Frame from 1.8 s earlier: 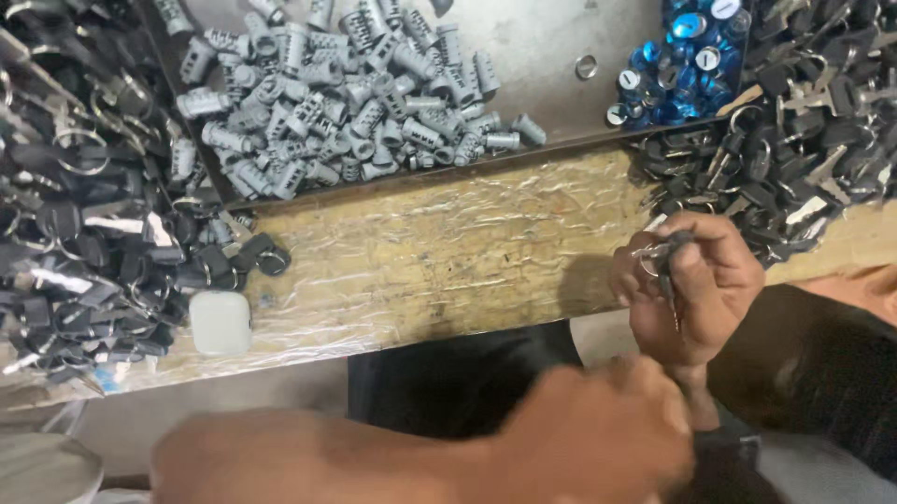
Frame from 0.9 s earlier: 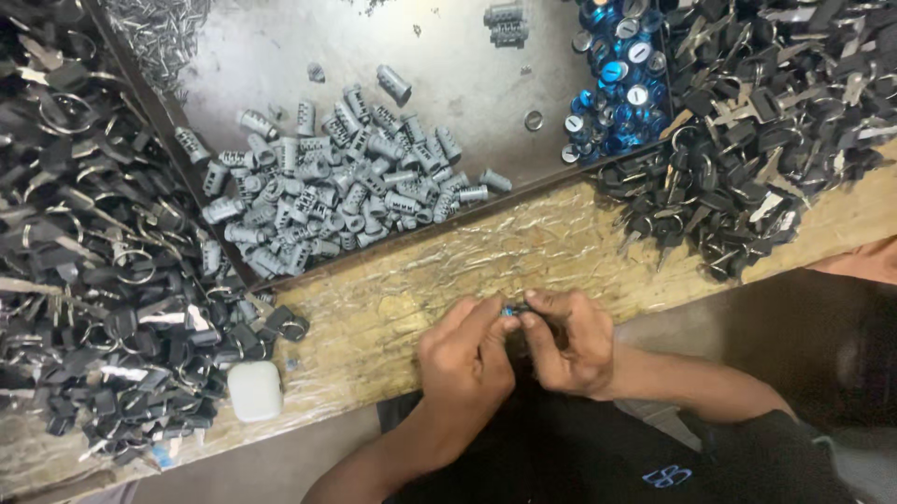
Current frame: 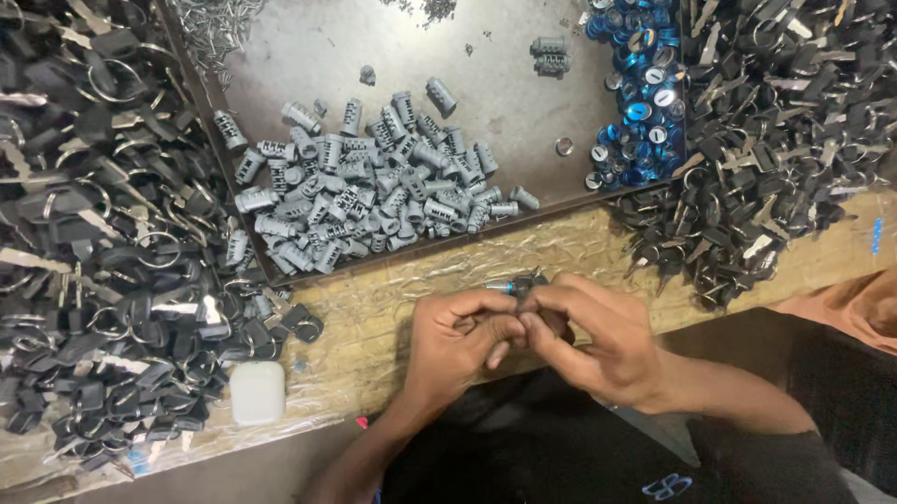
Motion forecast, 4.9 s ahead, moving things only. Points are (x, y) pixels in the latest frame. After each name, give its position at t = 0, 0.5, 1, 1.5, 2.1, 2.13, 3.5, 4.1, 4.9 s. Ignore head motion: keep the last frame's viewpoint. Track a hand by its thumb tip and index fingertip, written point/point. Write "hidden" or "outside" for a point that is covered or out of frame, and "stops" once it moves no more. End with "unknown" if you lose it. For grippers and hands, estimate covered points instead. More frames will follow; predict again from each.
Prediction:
grey slotted lock cylinder: (551, 64) (551, 64) (551, 64) (551, 64) (551, 64) (551, 64) (551, 64) (551, 64) (539, 281)
left hand: (516, 318)/(521, 314) (465, 301)/(460, 300) (463, 307)/(463, 306) (514, 315)/(519, 313) (484, 299)/(486, 303) (479, 297)/(481, 301) (524, 327)/(537, 323) (502, 305)/(512, 305) (483, 298)/(500, 310)
right hand: (527, 324)/(525, 305) (513, 70)/(494, 38) (527, 85)/(527, 80) (539, 310)/(531, 308) (574, 211)/(570, 202) (582, 176)/(579, 166) (556, 326)/(570, 325) (545, 317)/(536, 296) (544, 269)/(545, 248)

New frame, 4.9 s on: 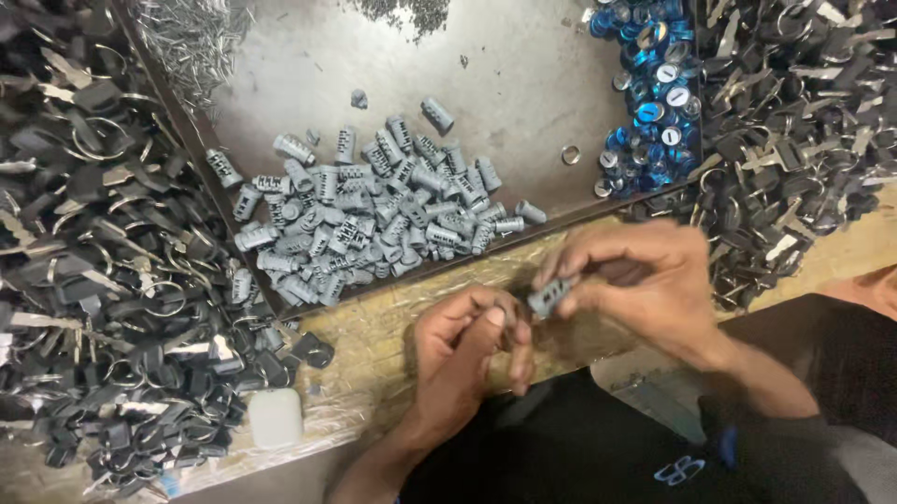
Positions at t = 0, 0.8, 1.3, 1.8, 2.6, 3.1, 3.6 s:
black-headed keys on a ring: (539, 298) (539, 298) (539, 298) (539, 298) (539, 298) (539, 298) (563, 290)
grey slotted lock cylinder: (549, 295) (532, 334) (508, 342) (492, 318) (537, 388) (522, 370) (481, 340)
blue metal lock cap: (570, 154) (570, 154) (570, 154) (548, 135) (549, 378) (527, 364) (483, 335)
left hand: (493, 310)/(511, 322) (518, 335)/(507, 337) (500, 333)/(498, 323) (490, 317)/(492, 311) (538, 371)/(537, 364) (527, 350)/(529, 340) (486, 334)/(496, 325)
right hand: (555, 279)/(555, 259) (564, 330)/(537, 313) (521, 360)/(522, 317) (585, 174)/(566, 145) (549, 378)/(547, 359) (528, 369)/(531, 351) (572, 301)/(575, 275)

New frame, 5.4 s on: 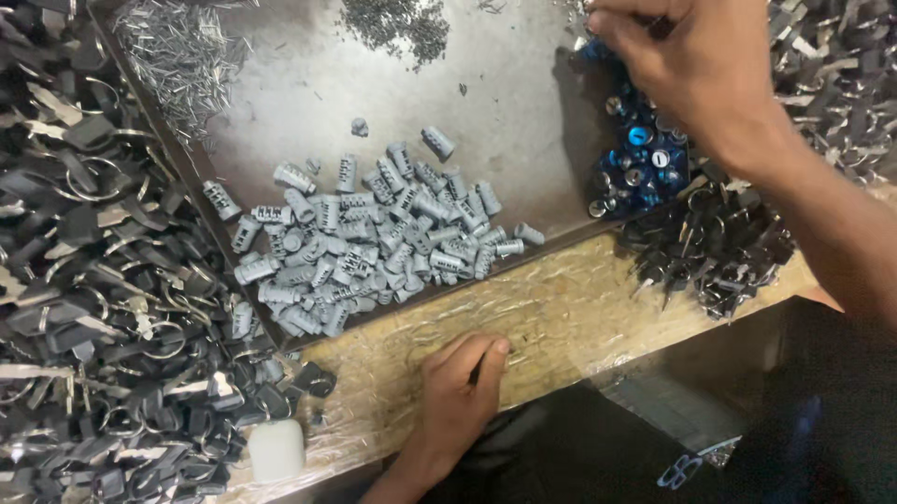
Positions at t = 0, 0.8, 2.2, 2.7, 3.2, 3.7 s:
left hand: (502, 341)/(504, 345) (493, 341)/(501, 338) (519, 352)/(518, 348) (504, 326)/(504, 328) (509, 326)/(512, 331) (513, 337)/(525, 336)
right hand: (590, 37)/(595, 33) (533, 166)/(524, 155) (534, 350)/(540, 329) (523, 14)/(527, 4) (567, 70)/(572, 77) (529, 351)/(545, 349)

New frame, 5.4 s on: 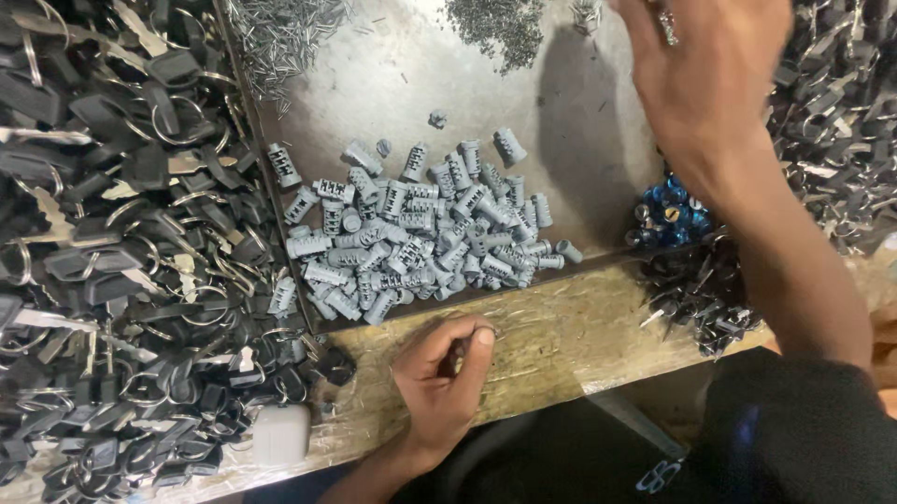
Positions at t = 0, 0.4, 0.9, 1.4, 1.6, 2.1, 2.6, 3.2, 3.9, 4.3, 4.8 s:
grey slotted lock cylinder: hidden (552, 330) (537, 348) (540, 360) (520, 357) (519, 349) (512, 343) (512, 404) (500, 360) (520, 358) (509, 360)
blue metal lock cap: hidden hidden hidden hidden hidden hidden (578, 186) (526, 385) (513, 355) (531, 355) (519, 361)
black-headed keys on a ring: hidden hidden hidden hidden hidden hidden hidden hidden (644, 299) (557, 335) (539, 354)
left hand: (485, 334)/(488, 331) (515, 341)/(529, 353) (532, 347)/(531, 358) (555, 376)/(544, 358) (517, 344)/(514, 336) (518, 348)/(517, 344) (508, 344)/(508, 338) (511, 394)/(515, 372) (506, 351)/(506, 342) (526, 356)/(532, 346) (513, 360)/(515, 347)
right hand: (630, 47)/(621, 23) (556, 324)/(558, 301) (567, 346)/(548, 333) (537, 368)/(546, 350) (540, 357)/(556, 333) (612, 205)/(611, 177) (586, 215)/(586, 187) (526, 433)/(539, 395) (632, 297)/(656, 278) (574, 332)/(578, 320) (549, 359)/(559, 353)

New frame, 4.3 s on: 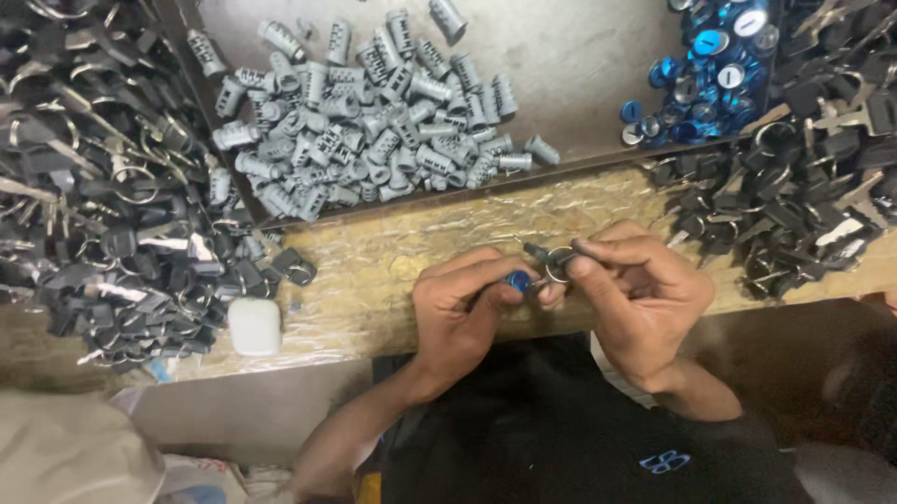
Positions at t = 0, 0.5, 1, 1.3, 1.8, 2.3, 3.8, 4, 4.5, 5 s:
grey slotted lock cylinder: (513, 286) (504, 292) (505, 266) (514, 285) (517, 270) (519, 256) (507, 248) stops
blue metal lock cap: (519, 280) (508, 290) (508, 263) (519, 282) (523, 267) (526, 254) (517, 242) stops
black-headed keys on a ring: (556, 262) (526, 281) (529, 252) (532, 259) (545, 245) (558, 231) (546, 226) stops
left hand: (517, 282)/(525, 272) (503, 286)/(508, 273) (511, 252)/(511, 239) (517, 259)/(511, 293) (533, 257)/(525, 287) (547, 273)/(522, 252) (509, 260)/(508, 263) (507, 259)/(503, 263) (500, 243)/(501, 246) (510, 257)/(514, 258)
right hand: (582, 260)/(585, 246) (542, 286)/(552, 280) (550, 259)/(559, 259) (537, 291)/(548, 251) (556, 271)/(547, 285) (683, 5)/outside outside (614, 17)/(613, 19) (576, 24)/(567, 37) (589, 207)/(576, 211)

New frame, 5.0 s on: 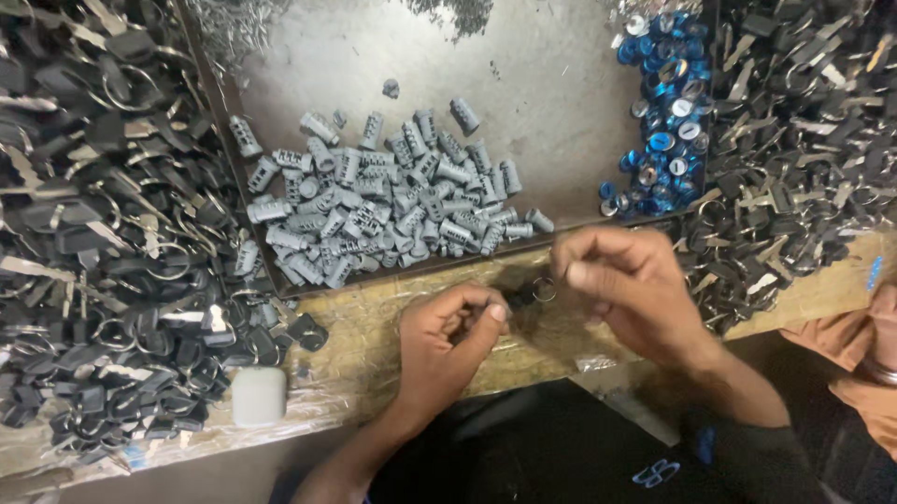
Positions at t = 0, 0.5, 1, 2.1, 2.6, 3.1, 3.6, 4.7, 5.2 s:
grey slotted lock cylinder: hidden hidden hidden hidden hidden hidden hidden (550, 209) (555, 321)
left hand: (501, 311)/(504, 312) (520, 320)/(518, 317) (493, 306)/(495, 312) (471, 296)/(471, 297) (477, 298)/(477, 300) (500, 316)/(514, 310) (498, 329)/(508, 321) (504, 319)/(507, 323) (525, 322)/(539, 334)
right hand: (573, 269)/(560, 271) (551, 318)/(536, 322) (580, 188)/(577, 171) (553, 65)/(560, 56) (538, 97)/(550, 93) (521, 327)/(539, 323) (534, 343)/(527, 328) (562, 220)/(557, 186) (556, 324)/(567, 305)

